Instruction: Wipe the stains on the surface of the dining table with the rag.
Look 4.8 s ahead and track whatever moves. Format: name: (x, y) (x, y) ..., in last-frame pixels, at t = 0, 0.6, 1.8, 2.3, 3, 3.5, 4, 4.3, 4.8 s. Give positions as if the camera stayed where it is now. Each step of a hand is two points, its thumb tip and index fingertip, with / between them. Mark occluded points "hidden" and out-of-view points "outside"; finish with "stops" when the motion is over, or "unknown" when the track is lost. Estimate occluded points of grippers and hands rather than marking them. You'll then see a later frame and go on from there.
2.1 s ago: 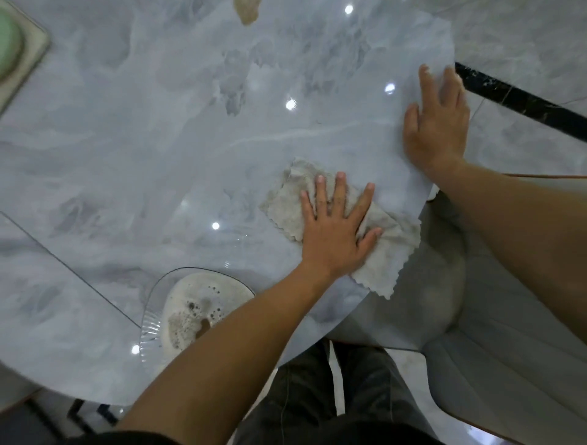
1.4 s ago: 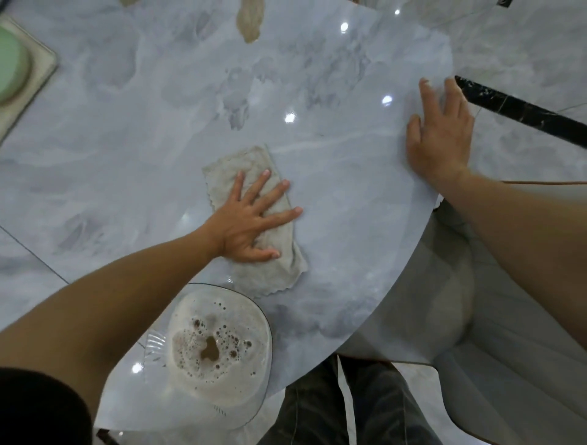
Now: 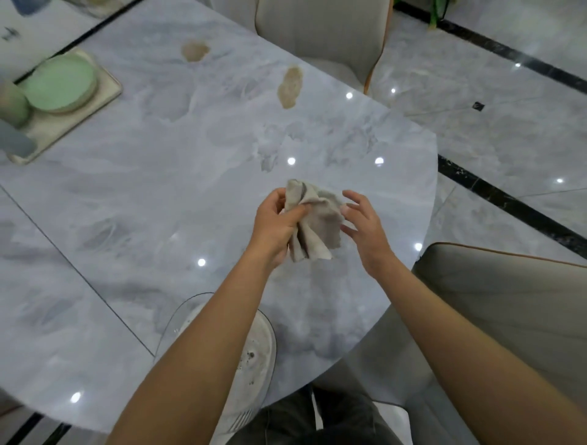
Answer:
light grey cloth rag: (312, 220) (295, 231) (291, 143) (291, 119) (291, 88) (293, 76) (297, 73) (293, 70) (277, 81)
left hand: (312, 204)/(303, 198) (270, 214)/(272, 212) (219, 181)/(220, 172) (251, 147)/(225, 128) (279, 151)/(239, 115) stops
right hand: (343, 207)/(340, 196) (311, 206)/(309, 208) (289, 128)/(289, 120) unknown

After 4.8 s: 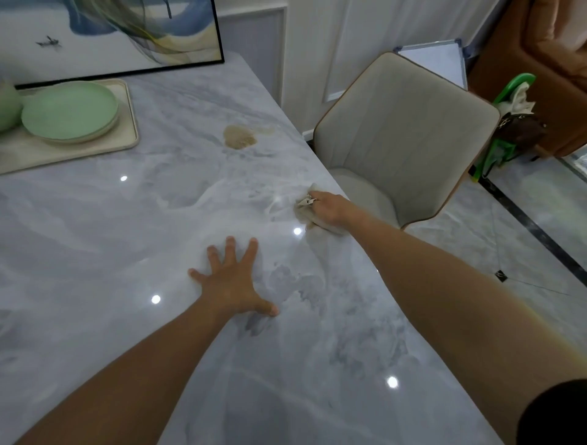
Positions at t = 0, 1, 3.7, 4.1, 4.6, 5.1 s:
light grey cloth rag: (314, 212) (325, 270) (221, 116) (226, 126) (229, 135) (237, 141)
left hand: (280, 311)/(252, 237) (280, 313)/(254, 238) (226, 235)/(194, 177) stops
right hand: (316, 202)/(306, 205) (328, 243)/(317, 247) (214, 118)/(228, 120) (213, 114)/(226, 121) (211, 123)/(235, 123) (213, 126)/(228, 136)

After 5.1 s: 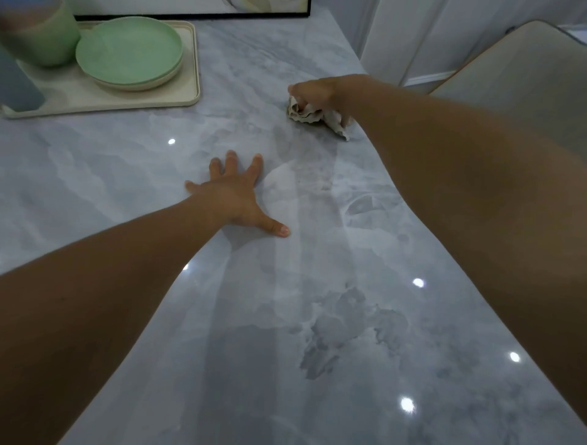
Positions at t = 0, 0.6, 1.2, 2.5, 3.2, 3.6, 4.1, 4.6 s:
light grey cloth rag: (316, 115) (312, 124) (319, 153) (366, 195) (284, 151) (307, 109) (316, 138) (355, 228)
left hand: (291, 235)/(259, 154) (290, 236)/(259, 153) (293, 237)/(262, 155) (293, 239)/(261, 155) (293, 236)/(261, 154) (289, 232)/(259, 154) (291, 232)/(258, 154) (259, 277)/(244, 261)
right hand: (293, 90)/(305, 107) (296, 111)/(310, 121) (306, 127)/(313, 145) (364, 190)/(366, 176) (279, 165)/(270, 146) (300, 110)/(306, 106) (315, 148)/(320, 141) (354, 238)/(355, 225)

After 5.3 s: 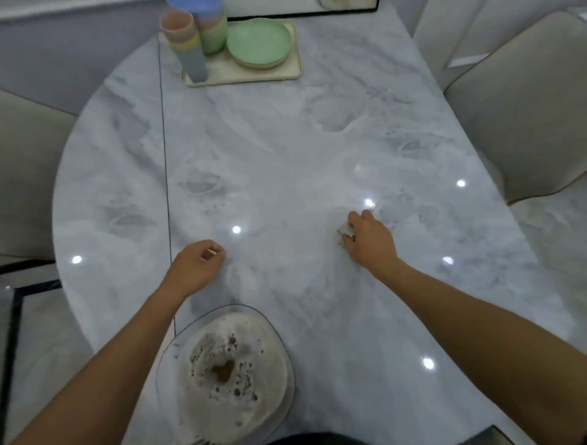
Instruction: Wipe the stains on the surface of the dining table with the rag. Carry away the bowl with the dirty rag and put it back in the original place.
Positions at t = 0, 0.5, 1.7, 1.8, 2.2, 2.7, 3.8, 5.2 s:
light grey cloth rag: (349, 234) (241, 251) (168, 299) (196, 289) (301, 299) (329, 365) (221, 372) (289, 315)
left hand: (223, 255)/(226, 259) (164, 313)/(176, 318) (171, 365)/(183, 345) (169, 362)/(180, 344) (166, 347)/(181, 335) (171, 351)/(181, 341) (170, 356)/(187, 342) (166, 349)/(188, 350)
right hand: (348, 238)/(355, 231) (237, 252)/(242, 245) (178, 301)/(164, 296) (205, 288)/(189, 284) (306, 304)/(297, 287) (324, 369)/(330, 354) (211, 383)/(221, 357) (292, 378)/(288, 364)

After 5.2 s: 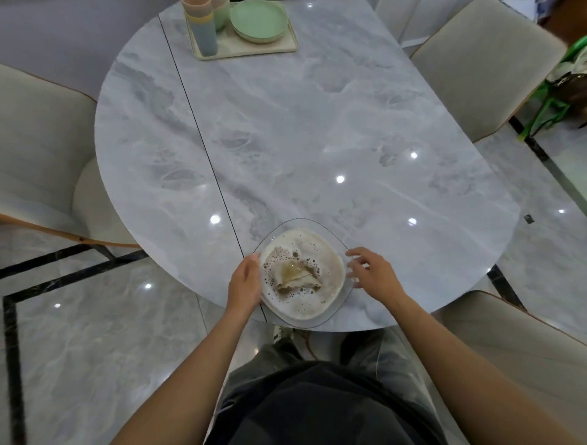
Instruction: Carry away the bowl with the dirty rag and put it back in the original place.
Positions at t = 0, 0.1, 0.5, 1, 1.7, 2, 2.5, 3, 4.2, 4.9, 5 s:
clear bowl of soapy water: (304, 273) (304, 273) (304, 274) (330, 294) (386, 401) outside outside outside outside outside outside
left hand: (254, 255)/(269, 256) (255, 255)/(269, 257) (255, 255)/(268, 258) (270, 271)/(289, 280) (307, 372)/(328, 376) (309, 411)/(331, 411) outside outside outside outside outside
right hand: (352, 262)/(346, 254) (348, 265)/(342, 255) (355, 271)/(344, 258) (384, 290)/(376, 276) (462, 386)/(428, 372) outside/(432, 415) outside outside outside outside outside

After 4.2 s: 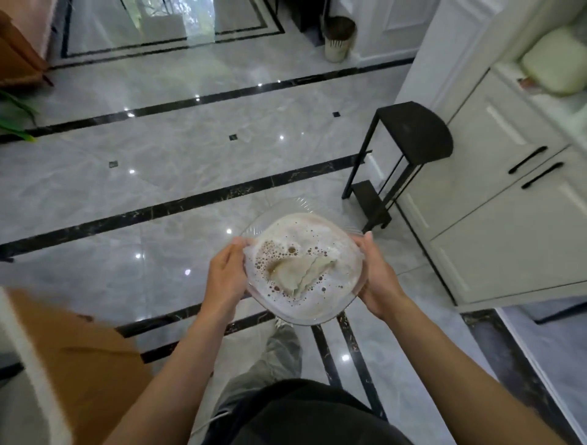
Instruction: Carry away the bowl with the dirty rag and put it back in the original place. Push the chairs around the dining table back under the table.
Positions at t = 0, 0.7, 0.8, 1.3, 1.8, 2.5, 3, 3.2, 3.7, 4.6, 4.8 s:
clear bowl of soapy water: (304, 262) (353, 132) (364, 123) (406, 106) (421, 108) (420, 115) (421, 113) (421, 113) (421, 113) hidden hidden
left hand: (238, 240)/(259, 244) (310, 104)/(324, 115) (323, 98)/(337, 109) (371, 88)/(378, 98) (390, 93)/(396, 101) (393, 98)/(398, 109) (385, 98)/(391, 110) (363, 97)/(369, 110) (290, 126)/(302, 134) (160, 319)/(187, 298) (130, 372)/(155, 346)
right hand: (366, 233)/(338, 240) (407, 125)/(384, 135) (414, 118)/(393, 128) (445, 98)/(433, 104) (454, 103)/(444, 108) (451, 112)/(443, 117) (463, 96)/(458, 104) (445, 78)/(441, 83) (365, 77)/(362, 79) (211, 186)/(211, 192) (170, 222)/(168, 225)

